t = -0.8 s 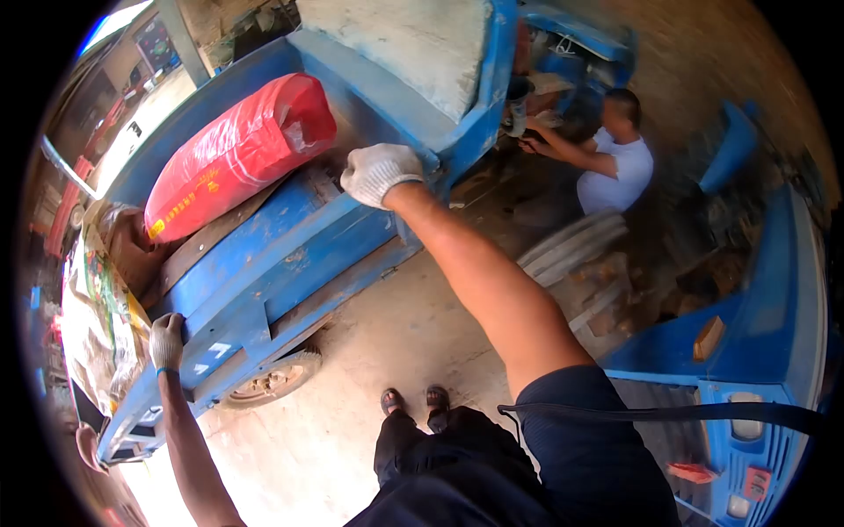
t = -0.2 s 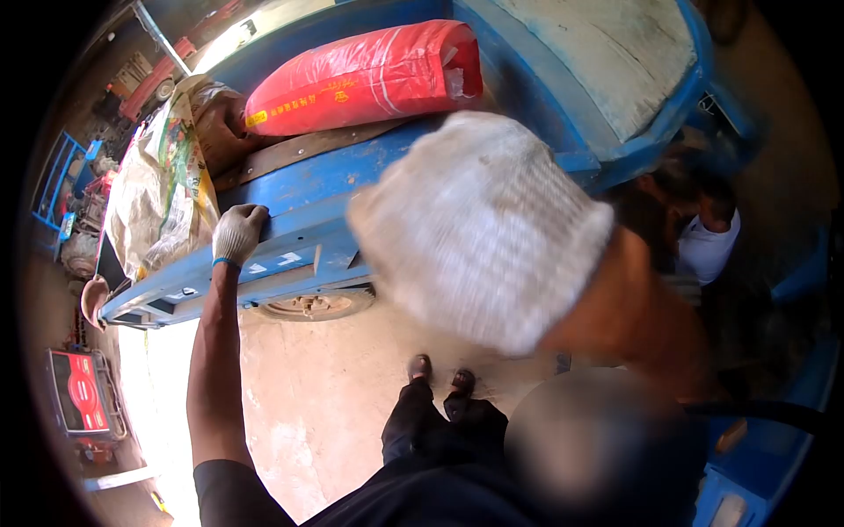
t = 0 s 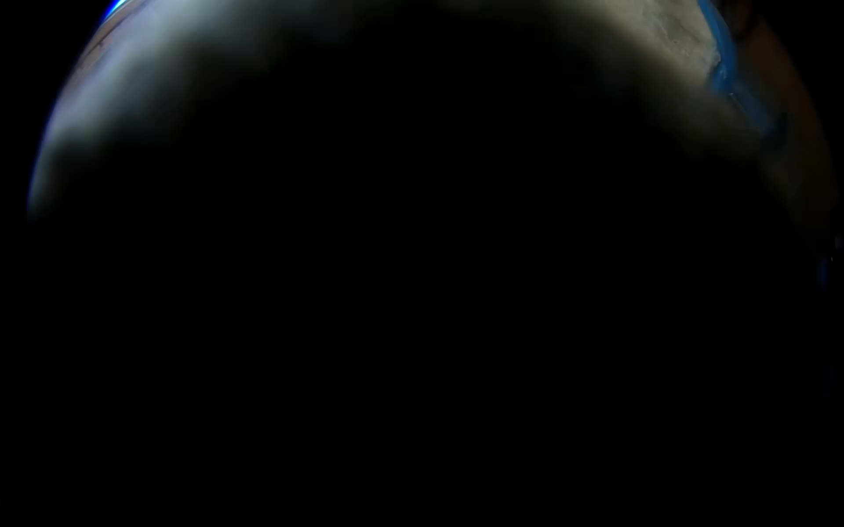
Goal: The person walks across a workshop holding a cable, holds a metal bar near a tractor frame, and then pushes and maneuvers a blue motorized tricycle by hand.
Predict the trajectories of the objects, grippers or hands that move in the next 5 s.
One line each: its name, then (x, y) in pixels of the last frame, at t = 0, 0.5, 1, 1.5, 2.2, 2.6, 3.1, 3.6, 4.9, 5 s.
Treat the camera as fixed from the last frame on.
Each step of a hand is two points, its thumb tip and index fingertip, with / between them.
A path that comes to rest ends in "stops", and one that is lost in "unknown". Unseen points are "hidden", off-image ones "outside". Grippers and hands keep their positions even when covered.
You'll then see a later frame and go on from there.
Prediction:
right hand: (407, 408)/(421, 362) (423, 414)/(437, 374) (424, 418)/(441, 382) (556, 136)/(567, 137) (570, 139)/(575, 145) stops

